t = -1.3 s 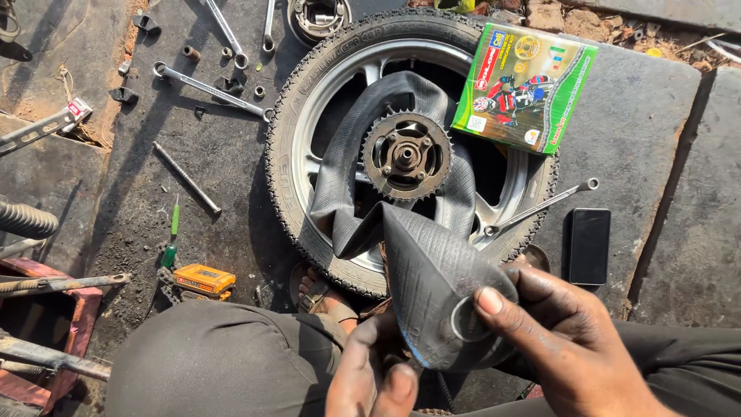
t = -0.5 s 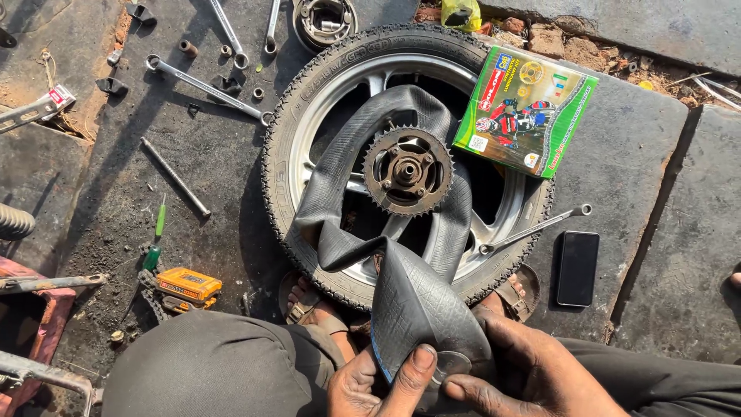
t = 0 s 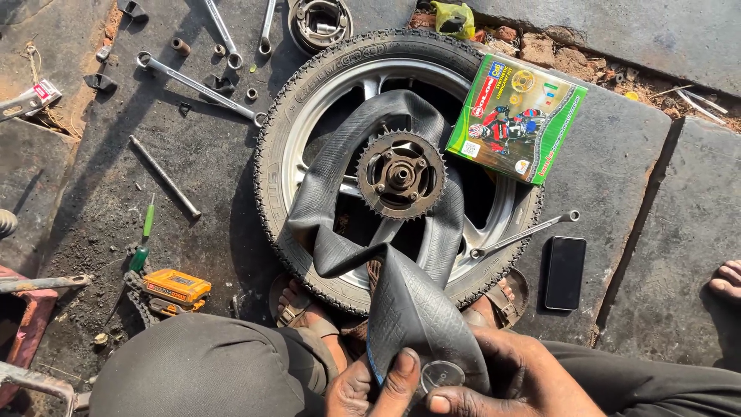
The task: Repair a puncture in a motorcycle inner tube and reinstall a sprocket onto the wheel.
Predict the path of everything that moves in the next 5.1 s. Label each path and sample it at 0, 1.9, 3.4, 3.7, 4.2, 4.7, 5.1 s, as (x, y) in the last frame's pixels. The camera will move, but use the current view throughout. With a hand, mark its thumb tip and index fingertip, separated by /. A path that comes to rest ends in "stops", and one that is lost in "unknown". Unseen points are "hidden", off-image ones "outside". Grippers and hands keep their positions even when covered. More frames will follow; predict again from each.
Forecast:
black rubber inner tube: (411, 307) (449, 264) (330, 287) (336, 296) (326, 289) (321, 281) (301, 290)
long steel axle rod: (164, 176) (164, 176) (164, 176) (164, 176) (164, 176) (173, 193) (196, 197)
right hand: (444, 396)/(431, 347) (495, 265)/(466, 255) (325, 272)/(350, 267) (325, 275)/(351, 270) (322, 265)/(337, 257) (321, 259)/(337, 249) (290, 226)/(297, 214)

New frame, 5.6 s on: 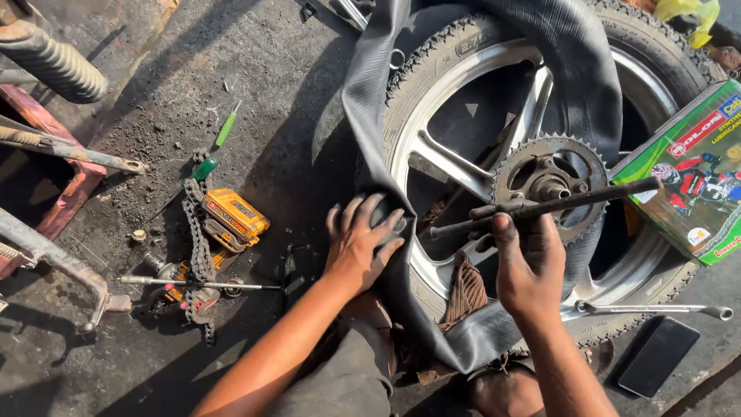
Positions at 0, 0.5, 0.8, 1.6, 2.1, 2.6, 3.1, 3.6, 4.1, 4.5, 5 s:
black rubber inner tube: (396, 255) (408, 260) (409, 262) (410, 258) (415, 259) (418, 259) (418, 262) (417, 258) (419, 255) (421, 260) (420, 254)
long steel axle rod: (542, 207) (487, 248) (491, 247) (439, 263) (437, 250) (414, 253) (451, 274) (430, 255) (454, 250) (450, 249) (461, 253)
left hand: (398, 246)/(398, 215) (415, 259)/(410, 212) (416, 262)/(411, 212) (420, 254)/(414, 203) (412, 250)/(407, 208) (422, 252)/(405, 203) (421, 254)/(405, 205) (419, 259)/(410, 211) (414, 258)/(414, 193) stops
right hand: (495, 220)/(489, 214) (444, 243)/(451, 233) (449, 240)/(456, 232) (439, 245)/(445, 238) (421, 251)/(425, 232) (450, 241)/(449, 233) (445, 253)/(448, 246) (427, 252)/(426, 241) (467, 250)/(480, 241) (476, 243)/(481, 236) (456, 258)/(462, 250)

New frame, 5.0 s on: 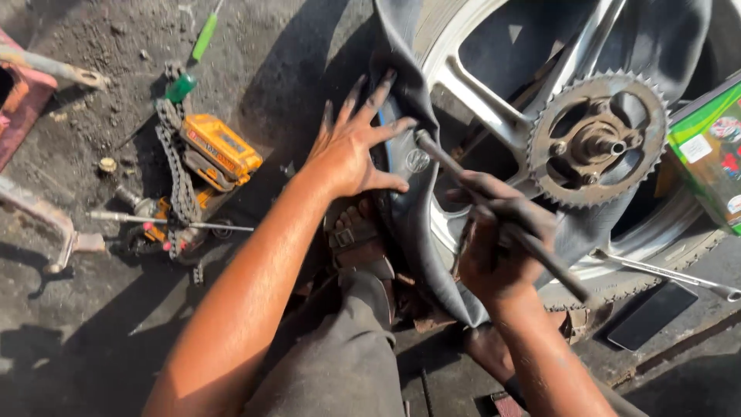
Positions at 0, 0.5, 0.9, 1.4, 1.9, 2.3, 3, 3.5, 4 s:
black rubber inner tube: (415, 203) (410, 211) (409, 210) (405, 229) (402, 216) (400, 222) (399, 219) (398, 221) (383, 214)
long steel axle rod: (500, 215) (472, 222) (533, 231) (488, 204) (518, 205) (515, 182) (569, 183) (504, 197) (539, 203)
left hand: (402, 205)/(413, 136) (399, 202)/(404, 138) (404, 187)/(399, 131) (407, 202)/(423, 160) (415, 209)/(419, 151) (406, 200)/(416, 147) (404, 208)/(415, 152) (403, 218)/(419, 156) (402, 192)/(383, 152)
right hand: (461, 213)/(470, 205) (439, 206)/(447, 197) (467, 194)/(471, 187) (450, 186)/(454, 179) (447, 177)/(456, 168) (462, 162)/(469, 154) (493, 162)/(493, 159) (451, 184)/(456, 179) (481, 233)/(482, 233)

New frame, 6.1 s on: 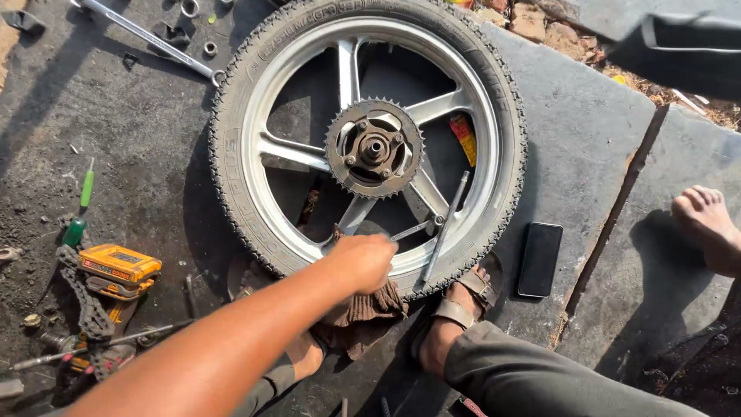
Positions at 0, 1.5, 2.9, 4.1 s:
silver double ring spanner: (399, 235) (370, 233) (432, 188) (453, 124)
left hand: (384, 270)/(384, 259) (375, 186)/(375, 185) (365, 147)/(360, 134) (396, 163)/(373, 123)

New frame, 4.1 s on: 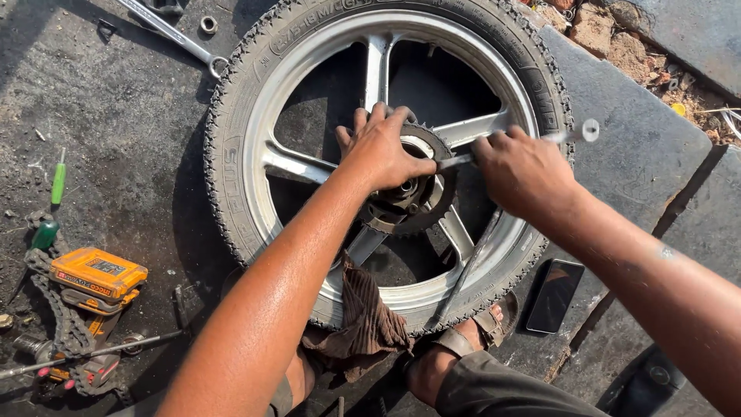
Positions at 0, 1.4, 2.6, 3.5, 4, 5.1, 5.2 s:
silver double ring spanner: (515, 147) (443, 171) (375, 256) (505, 237) (448, 274) (394, 273) (436, 244)
left hand: (430, 177)/(406, 118) (407, 155)/(416, 118) (392, 198)/(416, 107) (388, 207)/(390, 189) (360, 207)/(362, 184) (386, 209)/(386, 198) (385, 209)/(385, 197)
right hand: (474, 173)/(490, 168) (456, 191)/(461, 197) (373, 240)/(372, 258) (523, 256)/(527, 256) (432, 269)/(446, 283) (381, 251)/(386, 271) (413, 242)/(433, 254)

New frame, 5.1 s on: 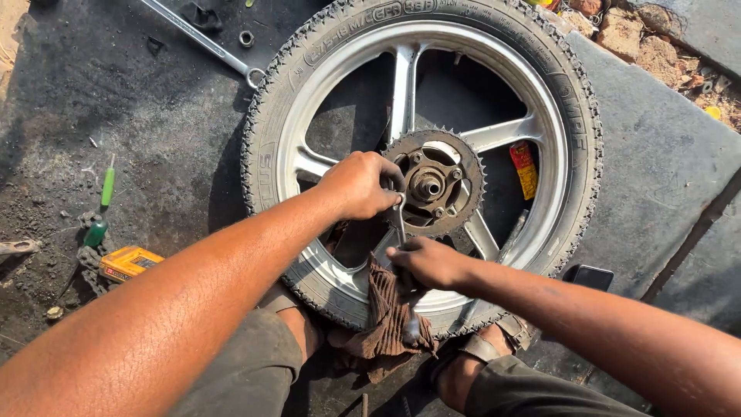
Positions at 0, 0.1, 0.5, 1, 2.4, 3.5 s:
silver double ring spanner: (405, 266) (449, 239) (423, 257) (465, 189) hidden hidden
left hand: (399, 202)/(399, 192) (398, 201)/(398, 190) (403, 198)/(400, 186) (392, 208)/(401, 175) (393, 210)/(392, 191) (391, 210)/(396, 179)
right hand: (392, 244)/(398, 264) (425, 237)/(445, 249) (410, 254)/(420, 267) (466, 201)/(486, 201) (440, 224)/(441, 203) (445, 255)/(431, 240)

